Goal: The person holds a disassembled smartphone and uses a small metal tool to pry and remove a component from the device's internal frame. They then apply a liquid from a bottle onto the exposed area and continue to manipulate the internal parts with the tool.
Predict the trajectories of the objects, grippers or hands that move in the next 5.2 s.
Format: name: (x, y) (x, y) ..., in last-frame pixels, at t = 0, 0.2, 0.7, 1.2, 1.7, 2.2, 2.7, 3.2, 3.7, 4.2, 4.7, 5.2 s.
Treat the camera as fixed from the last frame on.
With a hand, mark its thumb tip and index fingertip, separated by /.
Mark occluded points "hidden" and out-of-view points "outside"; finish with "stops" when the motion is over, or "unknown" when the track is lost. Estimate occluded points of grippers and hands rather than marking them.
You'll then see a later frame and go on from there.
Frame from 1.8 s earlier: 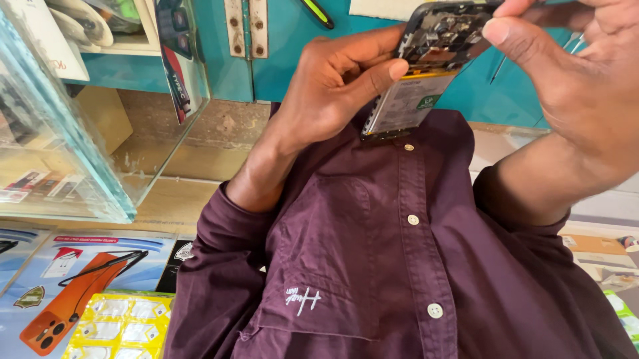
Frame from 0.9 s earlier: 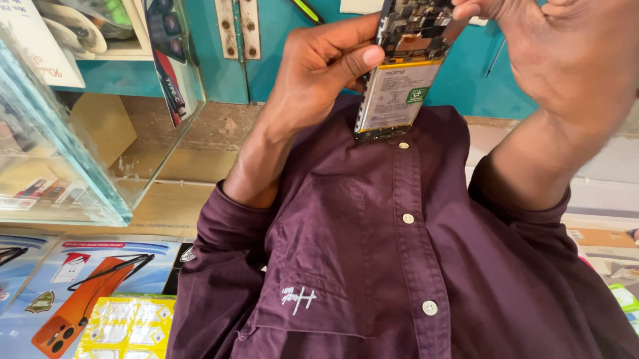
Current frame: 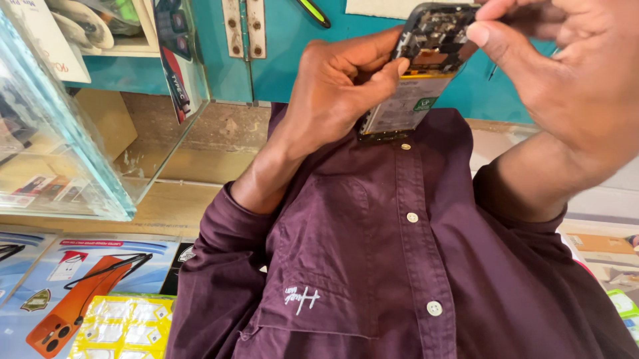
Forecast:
opened smartphone with exposed battery: (419, 75) (422, 76) (421, 78) (425, 75) (421, 77) (418, 75) (413, 74) (413, 76) (429, 92) (438, 86) (481, 124) (435, 88)
left hand: (400, 68)/(412, 28) (406, 67)/(415, 34) (406, 72)/(413, 35) (414, 64)/(414, 32) (408, 68)/(415, 30) (398, 64)/(406, 30) (388, 57)/(399, 24) (392, 67)/(399, 26) (396, 96)/(401, 57) (419, 74)/(433, 36) (475, 104)/(494, 78) (419, 65)/(436, 44)
right hand: (480, 34)/(496, 21) (485, 33)/(500, 18) (486, 36)/(503, 24) (488, 32)/(505, 20) (478, 34)/(498, 18) (469, 24)/outside (450, 34)/outside (447, 33)/(451, 10) (455, 62)/(457, 47) (486, 35)/(487, 24) (533, 85)/(542, 68) (475, 31)/outside

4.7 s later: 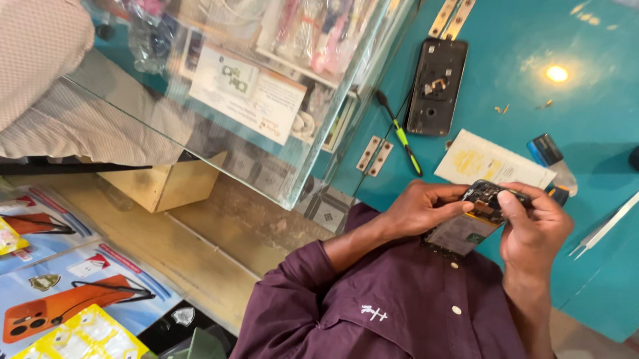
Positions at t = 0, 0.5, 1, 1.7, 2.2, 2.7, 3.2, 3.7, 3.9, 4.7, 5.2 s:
opened smartphone with exposed battery: (474, 219) (441, 193) (410, 173) (406, 176) (406, 176) (411, 181) (412, 182) (410, 184) (409, 183) (406, 171) (405, 170)
left hand: (468, 205)/(479, 191) (430, 179)/(440, 168) (397, 155)/(406, 139) (391, 156)/(400, 141) (393, 156)/(401, 140) (402, 162)/(401, 155) (407, 157)/(397, 159) (403, 153)/(400, 155) (404, 149)/(401, 150) (398, 133)/(392, 145) (398, 149)/(395, 138)
right hand: (505, 197)/(509, 188) (463, 164)/(463, 148) (427, 149)/(427, 119) (427, 142)/(418, 120) (425, 147)/(419, 124) (430, 158)/(428, 139) (427, 166)/(431, 152) (423, 163)/(424, 154) (422, 160)/(423, 149) (439, 145)/(420, 139) (428, 156)/(419, 131)

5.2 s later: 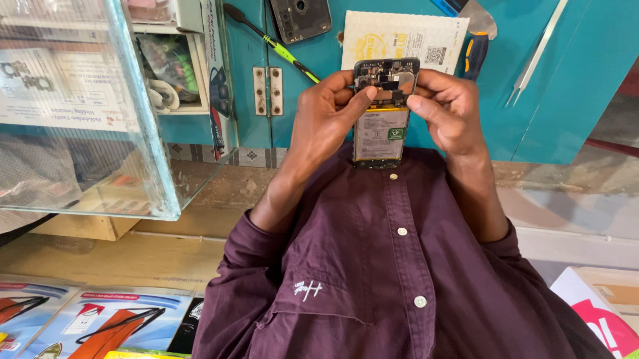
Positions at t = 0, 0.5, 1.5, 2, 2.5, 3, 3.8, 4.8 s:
opened smartphone with exposed battery: (382, 113) (383, 112) (381, 114) (379, 108) (387, 73) (393, 61) (384, 63) (376, 47)
white paper card with yellow print and QR code: (404, 45) (404, 45) (404, 45) (404, 45) (404, 45) (404, 45) (372, 30) (402, 94)
left hand: (372, 89)/(368, 78) (375, 91)/(369, 78) (373, 93)/(366, 83) (367, 91)/(367, 72) (361, 76)/(358, 69) (343, 80)/(332, 60) (328, 81)/(331, 52) (345, 137)/(350, 126)
right hand: (406, 93)/(394, 64) (390, 95)/(387, 66) (390, 95)/(389, 76) (394, 97)/(389, 69) (375, 123)/(419, 38) (397, 98)/(404, 26) (401, 91)/(392, 12) (376, 93)/(414, 14)

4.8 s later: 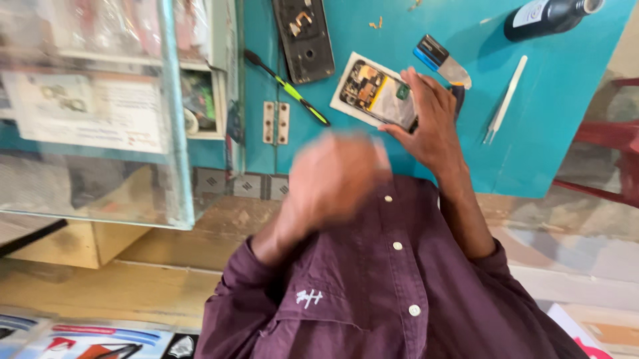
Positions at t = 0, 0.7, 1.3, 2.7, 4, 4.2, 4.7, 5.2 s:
opened smartphone with exposed battery: (383, 95) (410, 129) (410, 129) (392, 158) (400, 192) (403, 194) (408, 196) (409, 196)
left hand: (364, 158)/(369, 149) outside outside (364, 155)/(386, 140) (375, 176)/(388, 166) (378, 179)/(390, 167) (388, 191)/(393, 171) (388, 194)/(392, 173)
right hand: (382, 131)/(414, 73) (381, 173)/(398, 146) (379, 170)/(395, 145) (381, 204)/(465, 149) (451, 175)/(438, 159) (456, 171)/(443, 156) (449, 173)/(446, 152) (447, 174)/(445, 160)

